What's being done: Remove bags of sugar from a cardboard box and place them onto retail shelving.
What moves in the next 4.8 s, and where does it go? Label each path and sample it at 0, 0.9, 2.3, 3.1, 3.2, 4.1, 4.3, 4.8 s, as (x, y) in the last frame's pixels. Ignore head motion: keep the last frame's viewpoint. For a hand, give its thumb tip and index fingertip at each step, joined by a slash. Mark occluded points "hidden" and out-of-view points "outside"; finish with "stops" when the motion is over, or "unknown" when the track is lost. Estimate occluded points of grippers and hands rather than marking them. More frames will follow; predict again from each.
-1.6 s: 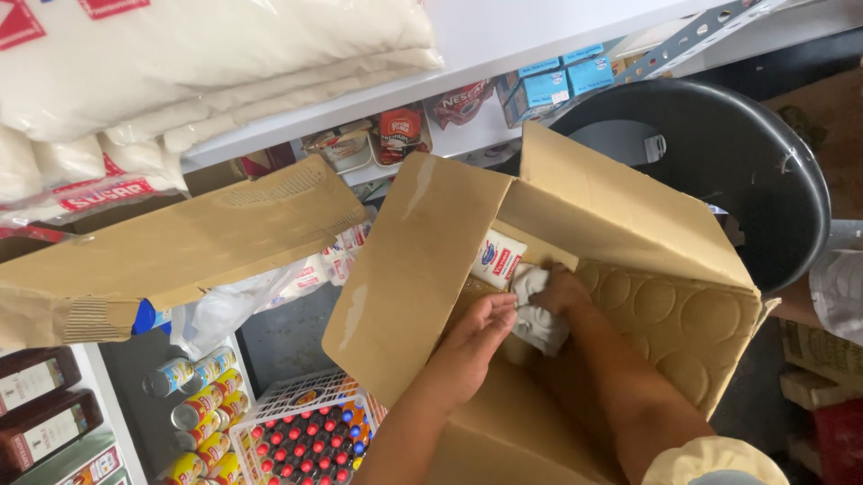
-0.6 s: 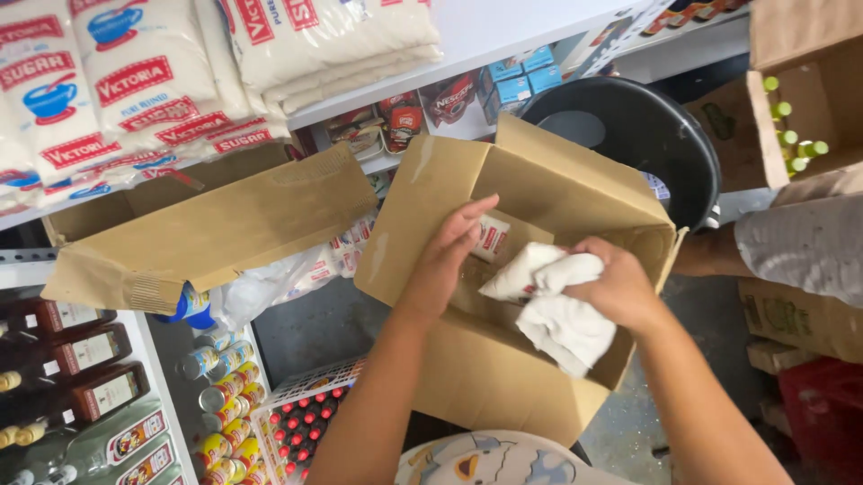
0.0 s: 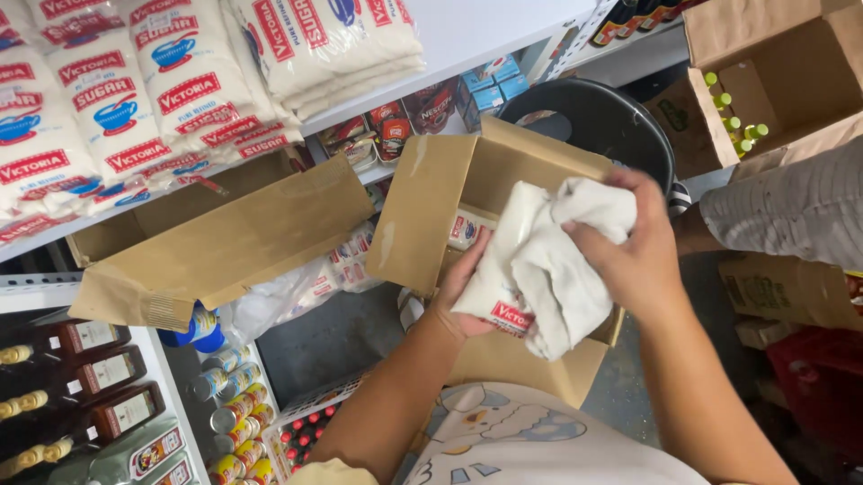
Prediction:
white wiping cloth: (569, 263) (567, 237) (547, 302) (580, 333) (592, 321) (492, 256) (502, 288) (604, 265)
Victoria sugar bag: (502, 263) (506, 271) (506, 244) (506, 261) (507, 262) (498, 260) (504, 248) (486, 254)
left hand: (488, 231)/(539, 235) (464, 246)/(518, 241) (491, 243)/(478, 198) (459, 239)/(501, 225) (459, 244)/(500, 231) (463, 240)/(503, 225) (459, 235)/(502, 221) (441, 235)/(487, 222)
right hand: (571, 230)/(604, 182) (574, 232)/(559, 191) (530, 278)/(530, 235) (551, 284)/(532, 266) (560, 286)/(547, 260) (520, 296)/(490, 250) (524, 326)/(493, 283) (602, 255)/(581, 229)

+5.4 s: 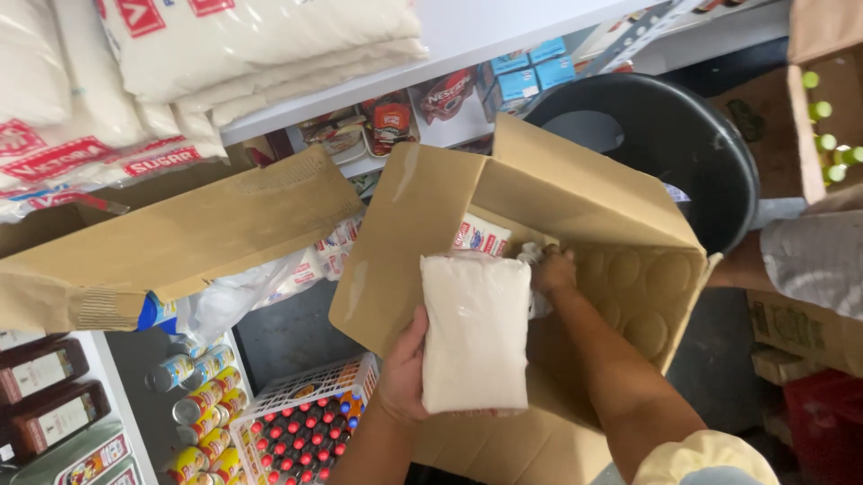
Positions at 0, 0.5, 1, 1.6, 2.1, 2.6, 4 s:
white wiping cloth: (534, 276) (537, 256) (575, 337) (575, 337) (575, 337) (575, 337) (531, 285)
Victoria sugar bag: (475, 333) (475, 324) (518, 317) (611, 269) (637, 57) (560, 6) outside
left hand: (418, 310)/(474, 303) (424, 306)/(473, 300) (453, 287)/(518, 268) (490, 290)/(501, 230) (529, 122)/(530, 111) (500, 98)/(492, 80) (513, 289)/(508, 272)
right hand: (528, 266)/(544, 251) (523, 265)/(534, 253) (600, 318)/(617, 279) (645, 312)/(659, 237) (698, 75)/(669, 48) (619, 13)/outside (531, 285)/(549, 274)

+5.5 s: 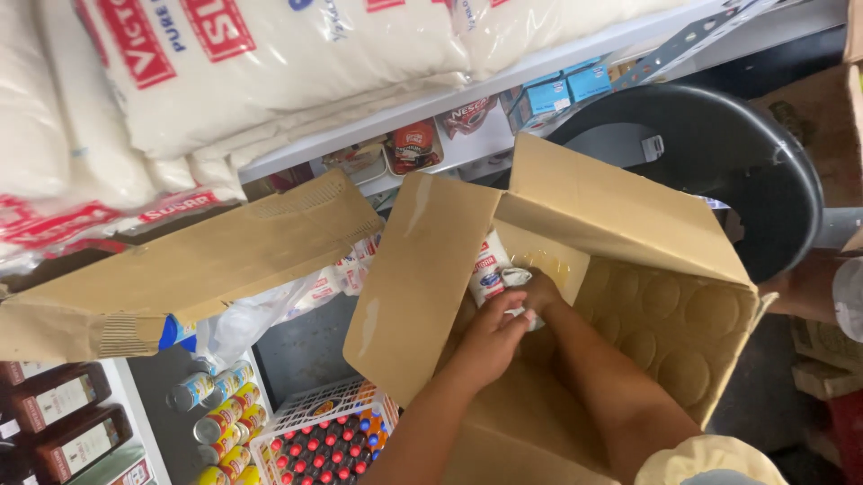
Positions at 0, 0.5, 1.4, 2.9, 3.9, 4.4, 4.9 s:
white wiping cloth: (519, 290) (557, 327) outside outside outside (710, 459) (520, 445)
Victoria sugar bag: (491, 269) (564, 391) hidden hidden hidden hidden hidden
left hand: (530, 317)/(528, 298) (516, 337)/(510, 303) (481, 360)/(559, 347) (398, 342)/(502, 307) (514, 370)/(574, 325) (483, 337)/(559, 332) (487, 311)/(524, 296)
right hand: (506, 296)/(522, 278) (549, 302)/(541, 297) (666, 428)/(759, 393) outside/(619, 472) outside (663, 480)/(718, 443) outside/(476, 447)

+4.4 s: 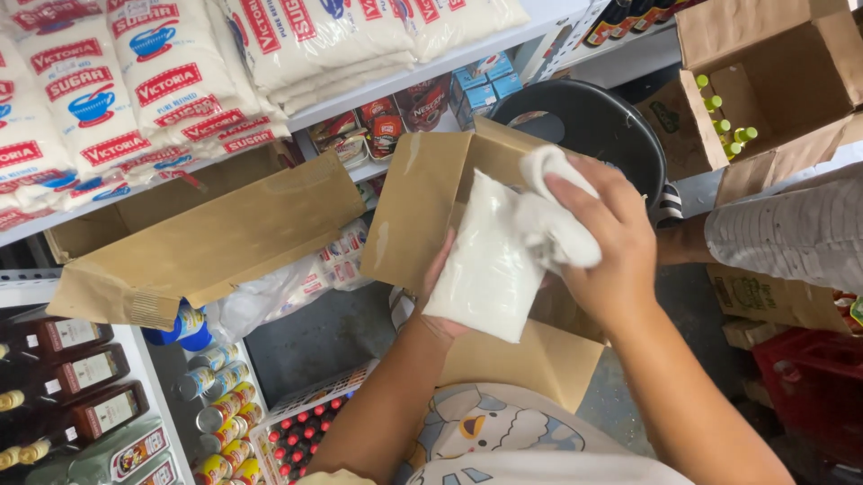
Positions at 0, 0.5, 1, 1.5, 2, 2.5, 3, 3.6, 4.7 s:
white wiping cloth: (556, 213) (476, 267) (480, 348) (523, 284) (527, 280) (530, 276) (514, 306) stops
Victoria sugar bag: (488, 259) (495, 220) (477, 212) (447, 223) (452, 222) (447, 220) (481, 205) (549, 53) outside
left hand: (450, 230)/(498, 220) (456, 240)/(480, 223) (429, 203)/(487, 187) (406, 224)/(453, 203) (422, 286)/(467, 266) (418, 232)/(465, 212) (445, 210)/(482, 190) (473, 132)/(479, 126) (456, 128)/(447, 117)
right hand: (543, 241)/(548, 189) (474, 290)/(447, 252) (481, 357)/(465, 319) (511, 275)/(514, 250) (501, 243)/(505, 233) (536, 227)/(526, 231) (502, 274)/(506, 214) (608, 63)/(575, 59) (534, 20)/outside

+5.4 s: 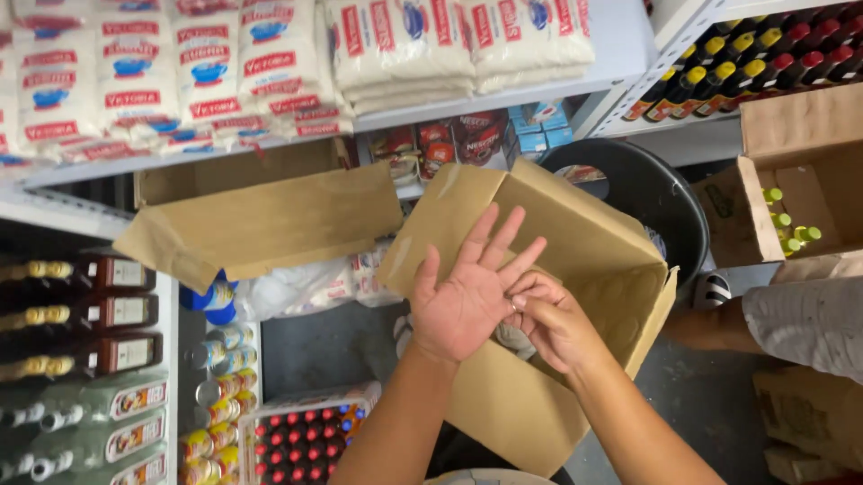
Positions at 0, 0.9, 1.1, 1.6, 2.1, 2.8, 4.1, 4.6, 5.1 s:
bunch of white plastic bags: (283, 291) (283, 291) (283, 291) (283, 291) (304, 298) (327, 296) (261, 265) (278, 226) (302, 229)
translucent plastic bag with red print: hidden hidden hidden hidden (280, 318) (255, 319) (219, 368) (240, 364) (261, 360)
left hand: (424, 242)/(492, 202) (234, 321)/(261, 293) (227, 346)/(238, 332) (279, 323)/(262, 316) (294, 323)/(287, 329) (276, 334)/(278, 326) (239, 404)/(233, 386) unknown
right hand: (522, 298)/(517, 288) (310, 322)/(311, 321) (285, 301)/(287, 255) (302, 288)/(292, 272) (335, 290)/(343, 280) (328, 299)/(329, 287) (228, 173)/(236, 145) (247, 185)/(243, 148) (293, 202)/(278, 160)

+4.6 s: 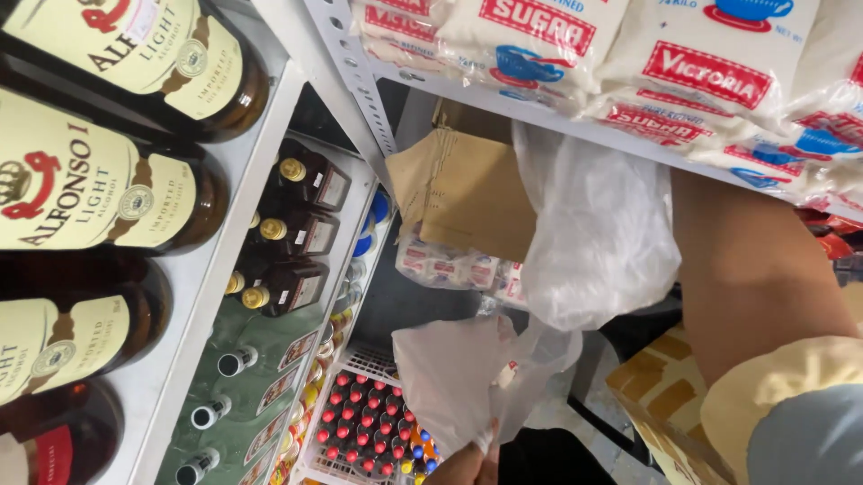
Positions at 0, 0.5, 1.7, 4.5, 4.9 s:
bunch of white plastic bags: (596, 236) (607, 250) hidden hidden (650, 186)
translucent plastic bag with red print: (459, 374) (477, 379) (495, 341) (455, 398) outside
right hand: (599, 167)/(629, 120) (617, 213)/(632, 153) (724, 170)/(735, 169) (569, 261)/(585, 227) (600, 437)/(574, 402)

